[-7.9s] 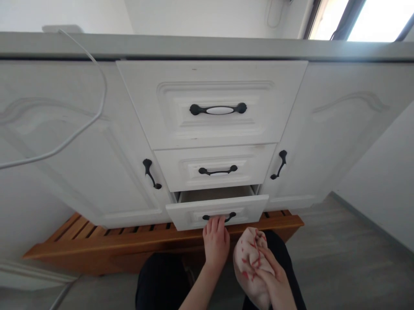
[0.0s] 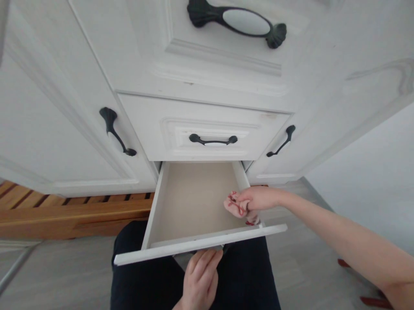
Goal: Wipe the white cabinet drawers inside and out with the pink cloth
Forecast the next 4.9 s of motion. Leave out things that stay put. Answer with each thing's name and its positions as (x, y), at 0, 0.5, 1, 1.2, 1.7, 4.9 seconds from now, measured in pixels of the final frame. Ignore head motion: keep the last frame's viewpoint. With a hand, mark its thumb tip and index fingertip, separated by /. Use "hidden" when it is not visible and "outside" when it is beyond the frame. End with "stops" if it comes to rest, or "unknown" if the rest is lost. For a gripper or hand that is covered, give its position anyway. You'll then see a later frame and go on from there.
pink cloth: (237, 205) (197, 168) (172, 228) (170, 218) hidden (192, 213)
right hand: (245, 207)/(244, 213) (190, 173)/(186, 164) (179, 228)/(164, 230) (177, 225)/(158, 217) unknown

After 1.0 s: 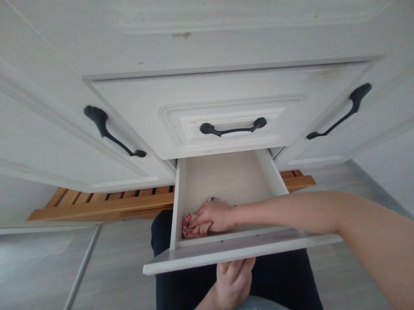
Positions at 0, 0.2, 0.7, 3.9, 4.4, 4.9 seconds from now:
pink cloth: (196, 226) (193, 218) hidden (214, 209) (253, 163) hidden
right hand: (203, 226)/(189, 227) (200, 226)/(181, 217) unknown

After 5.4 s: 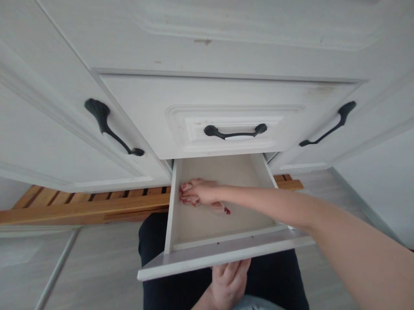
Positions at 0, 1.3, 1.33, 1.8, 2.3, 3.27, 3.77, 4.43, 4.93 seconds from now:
pink cloth: hidden (193, 164) (194, 163) (220, 174) (249, 187) (213, 173) (199, 197) (225, 171) (231, 173)

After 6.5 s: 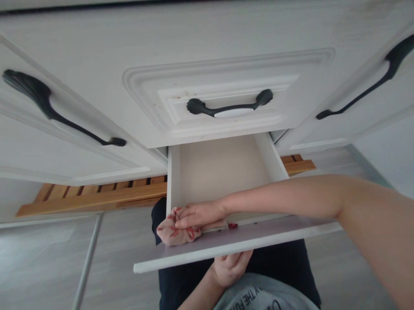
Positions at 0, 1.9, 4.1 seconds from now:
pink cloth: hidden (272, 205) (245, 223)

